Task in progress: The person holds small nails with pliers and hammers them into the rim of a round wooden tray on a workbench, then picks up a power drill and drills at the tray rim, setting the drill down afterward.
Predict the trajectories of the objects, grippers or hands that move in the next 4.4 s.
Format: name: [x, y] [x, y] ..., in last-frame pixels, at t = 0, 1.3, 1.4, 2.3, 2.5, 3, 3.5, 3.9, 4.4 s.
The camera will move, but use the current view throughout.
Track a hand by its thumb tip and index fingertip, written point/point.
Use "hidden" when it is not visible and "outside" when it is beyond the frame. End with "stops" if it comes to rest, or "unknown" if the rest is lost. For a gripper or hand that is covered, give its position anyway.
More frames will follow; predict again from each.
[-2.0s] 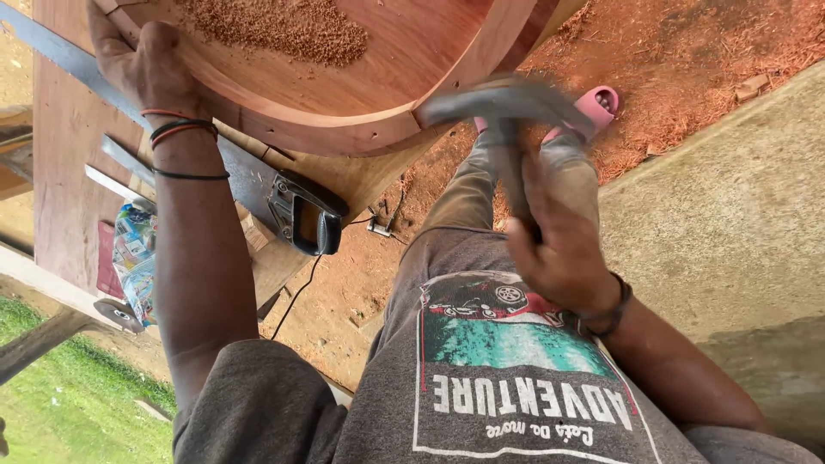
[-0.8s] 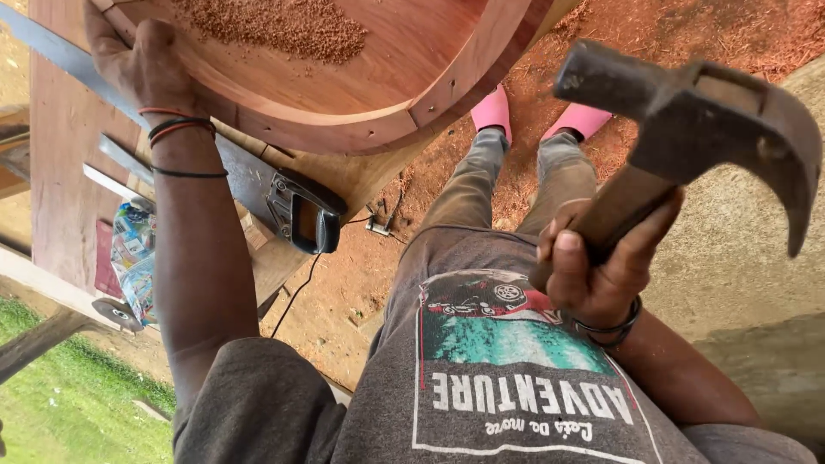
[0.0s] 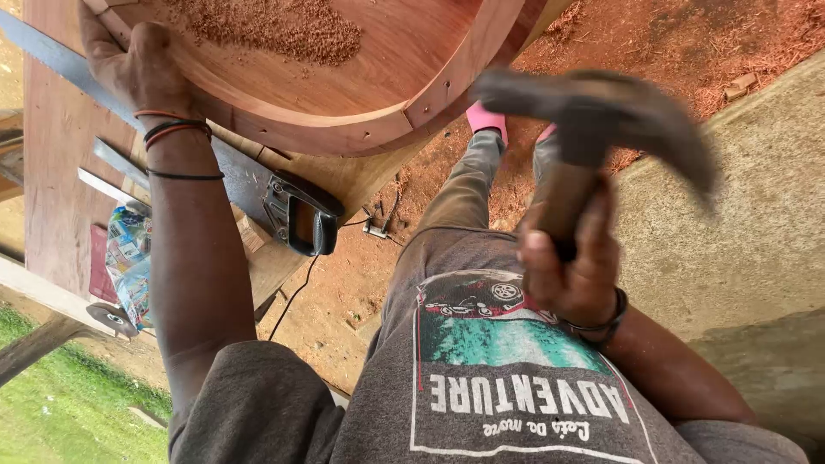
claw hammer: [574, 168] [677, 158] [683, 142] [661, 201] [661, 212] [660, 212] [673, 181] [654, 195] [667, 197]
thin metal nail punch: [273, 151] [273, 151] [273, 151] [239, 149] [316, 98] [470, 60] [463, 68] [477, 74] [478, 79]
round wooden tray: [316, 19] outside stops
left hand: [151, 32]/outside [448, 181]/[394, 114] [408, 190]/[337, 139] [246, 159]/[235, 156] [318, 118]/[288, 85] [451, 82]/[465, 64] [454, 72]/[471, 64] [454, 89]/[477, 72] [464, 94]/[483, 74]
right hand: [532, 239]/[593, 185] [660, 180]/[672, 187] [668, 169]/[688, 176] [641, 203]/[643, 213] [640, 215]/[641, 228] [642, 223]/[639, 219] [653, 199]/[658, 184] [631, 239]/[655, 193] [640, 237]/[677, 182]

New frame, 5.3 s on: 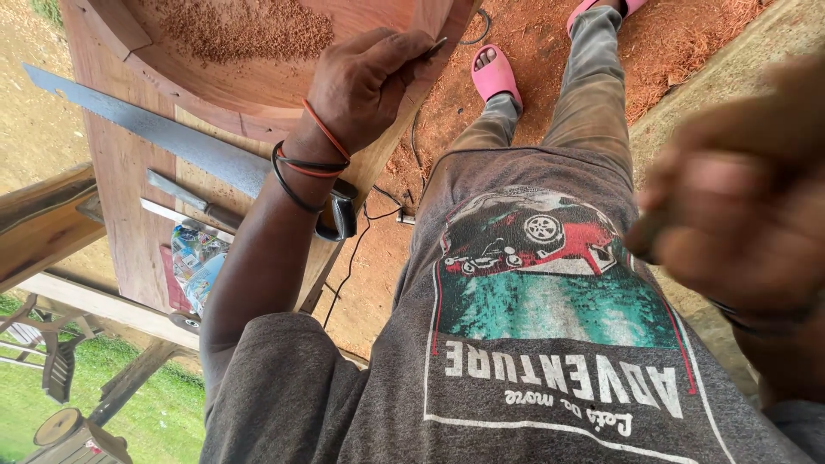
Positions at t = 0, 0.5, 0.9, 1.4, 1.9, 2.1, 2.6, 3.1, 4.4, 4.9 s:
claw hammer: [761, 129] [771, 80] [647, 111] [636, 110] [584, 104] [561, 93] [549, 87] [543, 91] [580, 92] [549, 97]
thin metal nail punch: [434, 48] [377, 26] [410, 29] [415, 42] [417, 46] [421, 48] [425, 56] [421, 59] [413, 51] [419, 59]
left hand: [423, 65]/[428, 44] [368, 43]/[371, 32] [405, 41]/[412, 30] [413, 55]/[416, 43] [416, 56]/[417, 45] [419, 60]/[422, 47] [415, 68]/[426, 47] [420, 69]/[426, 51] [410, 60]/[416, 51] [418, 67]/[421, 55]
right hand: [597, 153]/[619, 103] [721, 132]/[747, 87] [630, 156]/[643, 117] [612, 153]/[638, 112] [570, 161]/[605, 93] [557, 150]/[578, 93] [547, 146]/[568, 89] [544, 143]/[561, 102] [569, 155]/[593, 95] [545, 160]/[561, 98]

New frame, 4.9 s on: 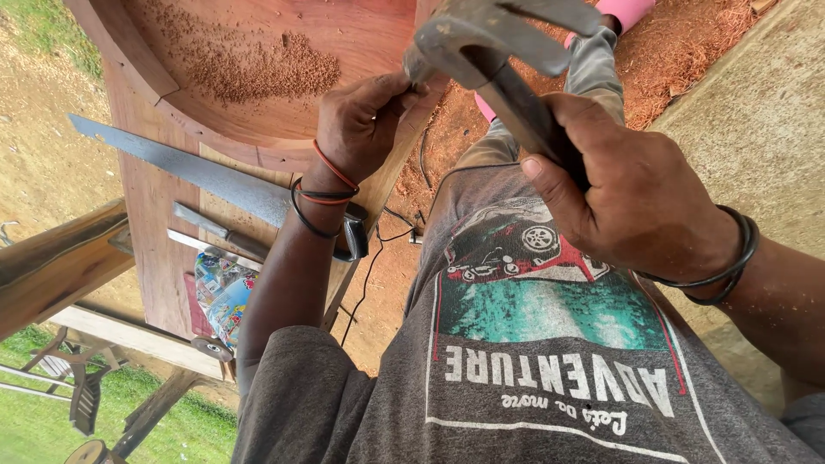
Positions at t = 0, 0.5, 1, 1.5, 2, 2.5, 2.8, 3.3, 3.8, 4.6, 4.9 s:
claw hammer: [526, 113] [656, 71] [644, 79] [589, 113] [518, 120] [514, 119] [656, 77] [584, 80] [671, 131] [627, 133] [594, 120]
thin metal nail punch: [414, 86] [418, 85] [379, 83] [399, 86] [406, 88] [413, 88] [415, 88] [405, 89] [301, 135] [397, 78] [399, 71]
left hand: [413, 93]/[415, 83] [415, 94]/[418, 80] [375, 90]/[388, 78] [394, 95]/[403, 84] [405, 96]/[410, 81] [411, 95]/[414, 84] [412, 96]/[414, 84] [404, 97]/[408, 80] [285, 117]/[300, 96] [398, 95]/[396, 72] [403, 85]/[395, 66]
right hand: [527, 170]/[537, 114] [623, 138]/[653, 93] [601, 152]/[659, 94] [582, 162]/[598, 89] [530, 182]/[534, 74] [525, 174]/[517, 80] [623, 171]/[747, 59] [582, 145]/[633, 5] [652, 151]/[655, 123] [585, 180]/[608, 158] [572, 179]/[599, 157]

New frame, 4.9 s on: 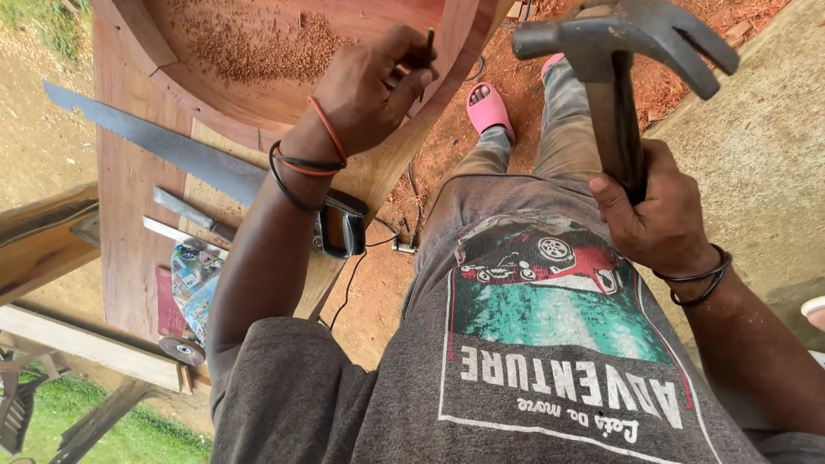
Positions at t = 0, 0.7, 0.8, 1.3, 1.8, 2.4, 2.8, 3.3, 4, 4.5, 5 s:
claw hammer: [615, 122] [586, 118] [581, 116] [573, 110] [569, 105] [712, 95] [585, 105] [655, 89] [573, 109] [593, 105] [666, 90]
thin metal nail punch: [427, 59] [437, 62] [438, 62] [441, 66] [444, 75] [449, 74] [447, 80] [433, 70] [449, 76] [451, 76] [432, 62]
left hand: [429, 74]/[423, 53] [428, 80]/[434, 62] [429, 79]/[436, 59] [432, 80]/[437, 63] [435, 89]/[443, 71] [438, 91]/[444, 70] [435, 96]/[444, 78] [431, 86]/[436, 66] [438, 92]/[446, 73] [437, 97]/[444, 76] [429, 85]/[433, 64]
right hand: [593, 180]/[616, 161] [574, 182]/[605, 140] [572, 183]/[602, 139] [574, 182]/[609, 118] [583, 191]/[605, 97] [670, 188]/[777, 90] [593, 190]/[626, 96] [632, 170]/[703, 68] [586, 197]/[618, 103] [587, 194]/[607, 115] [643, 177]/[721, 73]

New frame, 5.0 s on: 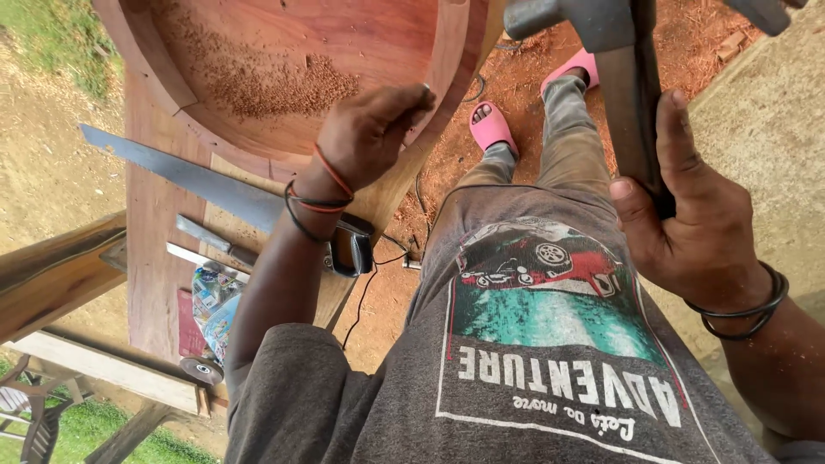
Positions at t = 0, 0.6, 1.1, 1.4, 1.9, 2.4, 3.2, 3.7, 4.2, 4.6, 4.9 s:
claw hammer: [632, 110] [583, 123] [677, 98] [566, 116] [694, 132] [404, 216] [386, 222] [439, 159] outside outside outside
thin metal nail punch: [423, 93] [435, 102] [439, 101] [435, 105] [334, 51] [331, 122] [333, 126] [396, 123] [364, 112] [474, 43] [491, 4]
left hand: [422, 113]/[424, 94] [428, 119]/[431, 100] [429, 117]/[434, 100] [425, 119]/[433, 103] [339, 63]/[345, 47] [330, 133]/[326, 127] [332, 133]/[325, 125] [410, 135]/[395, 129] [370, 97]/[368, 104] [484, 40]/[467, 7] outside
right hand: [621, 188]/[675, 94] [579, 199]/[610, 115] [634, 190]/[709, 104] [558, 197]/[575, 111] [660, 185]/[699, 144] [507, 204]/[477, 153] [491, 200]/[459, 153] [523, 136]/[507, 83] outside outside outside

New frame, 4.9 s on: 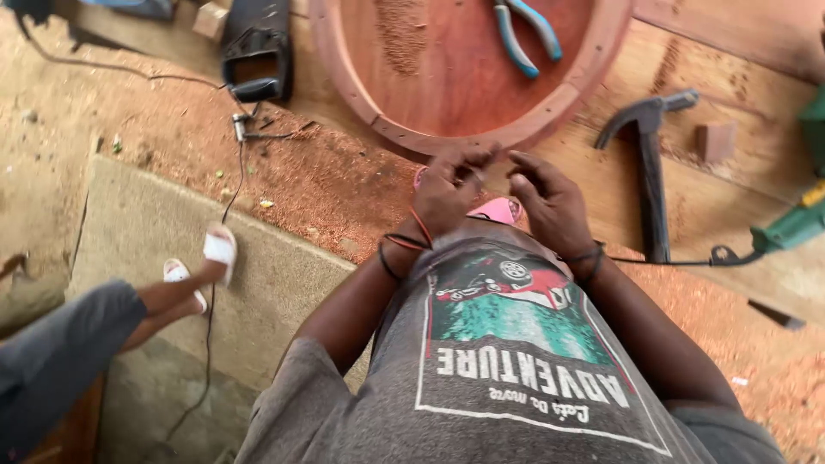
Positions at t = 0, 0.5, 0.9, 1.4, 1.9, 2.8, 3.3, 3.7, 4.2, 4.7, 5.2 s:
thin metal nail punch: [472, 169] [294, 3] [300, 31] [300, 31] [300, 31] [300, 31] [300, 31] [300, 31] [300, 31] hidden hidden
round wooden tray: [470, 26] [470, 26] [470, 26] [472, 16] [493, 15] [482, 24] [476, 35] [471, 37] stops
green power drill: [809, 174] [809, 174] [809, 174] [809, 174] [809, 174] [809, 174] [809, 174] [809, 174] [809, 174] outside outside
left hand: [483, 171]/[485, 155] [295, 21]/[290, 14] [385, 153]/[338, 128] [445, 167]/[430, 148] [379, 119]/[351, 72] [449, 167]/[380, 136] [400, 159]/[340, 112] [385, 144]/[337, 96] [368, 151]/[332, 126] [446, 133]/[378, 143] [444, 139]/[372, 140]
right hand: [515, 181]/[513, 157] [533, 191]/[542, 170] [576, 132]/[596, 102] [605, 60]/[583, 21] [550, 142]/[564, 113] [555, 134]/[547, 107] [503, 172]/[497, 147] [476, 171]/[482, 139] [796, 222]/outside outside/[804, 197] outside

